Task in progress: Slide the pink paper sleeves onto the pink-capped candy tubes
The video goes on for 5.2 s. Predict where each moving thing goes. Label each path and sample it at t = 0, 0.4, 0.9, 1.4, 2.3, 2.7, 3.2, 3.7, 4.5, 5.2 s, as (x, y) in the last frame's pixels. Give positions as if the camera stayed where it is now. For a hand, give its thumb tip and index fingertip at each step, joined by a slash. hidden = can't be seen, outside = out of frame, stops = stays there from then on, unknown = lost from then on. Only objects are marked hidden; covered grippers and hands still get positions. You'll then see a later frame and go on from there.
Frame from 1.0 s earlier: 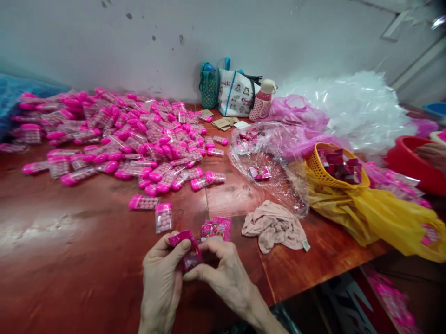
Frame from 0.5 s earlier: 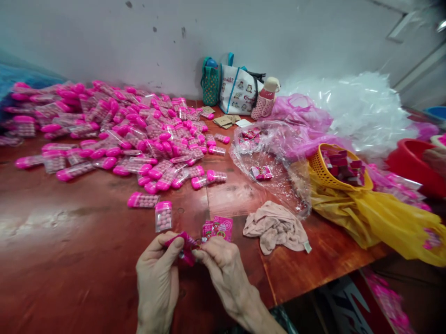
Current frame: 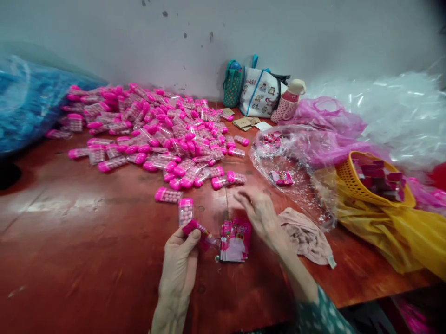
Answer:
pink printed sleeve: (199, 232) (190, 230) (193, 223) (196, 222) (197, 220) (201, 217) (202, 219) (209, 224) (201, 214) (209, 211)
pink-capped candy tube: (236, 178) (238, 184) (225, 232) (227, 234) (227, 237) (226, 237) (229, 237) (232, 241) (226, 239) (225, 234)
left hand: (202, 230)/(197, 225) (189, 222)/(187, 221) (193, 215)/(191, 214) (196, 217)/(197, 215) (200, 219)/(206, 223) (209, 221)/(213, 220) (214, 229)/(213, 223) (221, 239)/(217, 229) (210, 222)/(214, 222) (216, 224)/(220, 220)
right hand: (239, 197)/(238, 199) (234, 185)/(240, 185) (212, 232)/(223, 229) (216, 236)/(226, 229) (214, 239)/(225, 229) (213, 241)/(224, 233) (225, 239)/(224, 232) (228, 244)/(227, 238) (222, 247)/(225, 260) (225, 239)/(222, 251)

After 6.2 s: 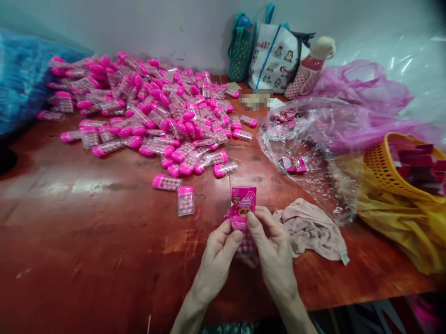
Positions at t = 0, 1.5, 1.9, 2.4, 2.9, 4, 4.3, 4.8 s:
pink printed sleeve: (242, 206) (253, 206) (249, 209) (231, 207) (223, 211) (218, 218) (212, 214) (219, 218)
pink-capped candy tube: (245, 238) (246, 227) (240, 227) (233, 232) (231, 236) (226, 246) (221, 241) (226, 236)
left hand: (246, 234)/(251, 223) (244, 230)/(247, 225) (240, 227)/(238, 210) (229, 215)/(230, 217) (232, 222)/(235, 216) (221, 225)/(229, 215) (215, 222)/(222, 211) (225, 228)/(229, 214)
right hand: (251, 216)/(243, 218) (239, 224)/(241, 219) (241, 223)/(237, 229) (235, 232)/(234, 236) (230, 248)/(226, 238) (226, 247)/(225, 268) (225, 241)/(226, 259) (229, 240)/(226, 252)

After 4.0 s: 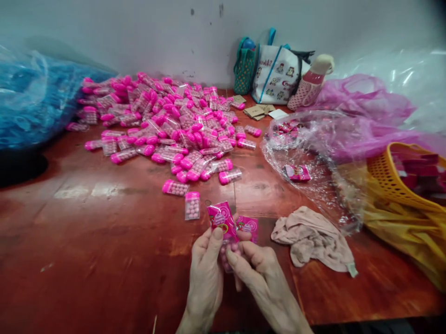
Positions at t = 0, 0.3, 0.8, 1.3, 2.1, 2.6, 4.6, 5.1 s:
pink printed sleeve: (222, 222) (217, 217) (224, 221) (221, 223) (218, 232) (225, 233) hidden hidden
pink-capped candy tube: (230, 249) (226, 243) (230, 239) (225, 240) (221, 239) (226, 237) hidden hidden
left hand: (226, 227)/(233, 219) (220, 225)/(226, 215) (229, 230)/(233, 218) (221, 225)/(230, 218) (212, 235)/(229, 220) (222, 241)/(236, 226) unknown
right hand: (230, 249)/(229, 270) (229, 243)/(230, 262) (233, 243)/(230, 254) (222, 251)/(225, 238) (229, 261)/(219, 246) (232, 260)/(223, 252) (308, 225)/(303, 219) (318, 227)/(310, 218)

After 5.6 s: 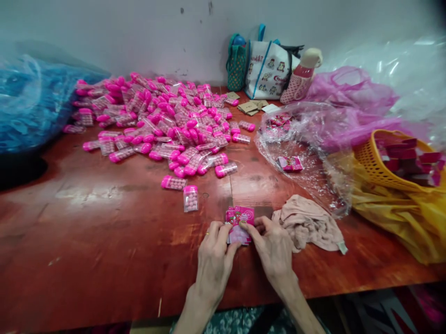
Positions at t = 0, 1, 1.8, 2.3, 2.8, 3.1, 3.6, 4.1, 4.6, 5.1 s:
pink printed sleeve: (240, 225) (236, 231) (229, 233) (215, 228) (218, 232) (216, 233) (179, 219) (174, 194) (191, 186) (197, 182)
pink-capped candy tube: (226, 169) (226, 169) (226, 169) (226, 169) (226, 169) (226, 169) (223, 171) (218, 194) (221, 196) (225, 193)
left hand: (233, 240)/(233, 229) (230, 234)/(232, 236) (229, 230)/(226, 232) (214, 221)/(213, 219) (223, 233)/(209, 218) (224, 241)/(222, 239) (169, 207)/(171, 208) (162, 185)/(163, 187) (188, 176)/(187, 177) (192, 169)/(196, 168)
right hand: (247, 224)/(248, 229) (235, 242)/(232, 247) (233, 234)/(233, 255) (225, 238)/(224, 228) (230, 234)/(224, 248) (225, 235)/(222, 251) (223, 168)/(224, 168) (208, 195)/(217, 195) (211, 198)/(218, 196) (222, 194)/(224, 177)

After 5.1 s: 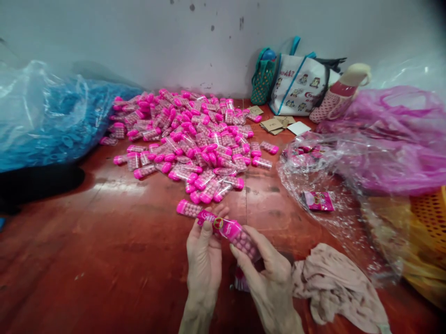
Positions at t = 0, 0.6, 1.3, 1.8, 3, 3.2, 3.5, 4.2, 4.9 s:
pink printed sleeve: (214, 224) (222, 217) (225, 220) (236, 216) (237, 214) (233, 218) (238, 211) (248, 212) (242, 208)
pink-capped candy tube: (243, 241) (250, 246) (257, 246) (262, 247) (261, 247) (255, 249) (259, 244) (249, 263) (250, 260)
left hand: (210, 216)/(214, 209) (236, 228)/(229, 223) (235, 232)/(238, 224) (244, 232)/(245, 224) (238, 234)/(255, 231) (247, 231)/(245, 225) (249, 227)/(254, 226) (248, 220)/(253, 226) (244, 219)/(240, 240)
right hand: (241, 248)/(244, 229) (240, 251)/(239, 239) (244, 251)/(241, 237) (248, 251)/(244, 245) (250, 256)/(243, 243) (244, 255)/(241, 251) (252, 250)/(249, 251) (240, 277)/(246, 281) (244, 274)/(245, 276)

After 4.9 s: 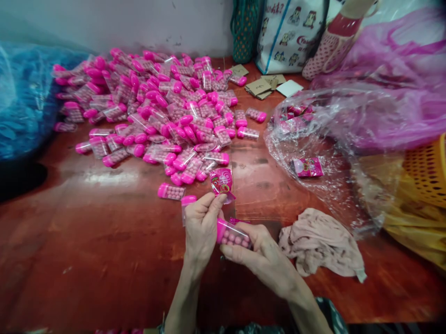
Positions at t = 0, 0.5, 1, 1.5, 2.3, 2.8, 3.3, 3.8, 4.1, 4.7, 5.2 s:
pink printed sleeve: (222, 186) (227, 189) (222, 189) (229, 198) (230, 197) (237, 205) (233, 207) (240, 204) (231, 223) (233, 226) (223, 224)
pink-capped candy tube: (233, 236) (233, 238) (225, 245) (233, 256) (267, 209) (268, 203) stops
left hand: (225, 196)/(221, 218) (228, 200)/(222, 220) (222, 196)/(229, 205) (229, 208)/(238, 211) (236, 209)/(242, 211) (247, 217)/(253, 211) (241, 219)/(246, 218) (240, 218)/(247, 220) (215, 204)/(217, 203) (229, 223)/(228, 208) (224, 221)/(221, 214)
right hand: (226, 251)/(229, 252) (225, 254)/(229, 256) (220, 263)/(238, 271) (223, 271)/(242, 281) (270, 222)/(267, 204) (256, 219)/(254, 209) (249, 223)/(247, 212) (255, 218)/(248, 210) (249, 221)/(242, 222) (251, 218)/(240, 218) (275, 214)/(267, 204)

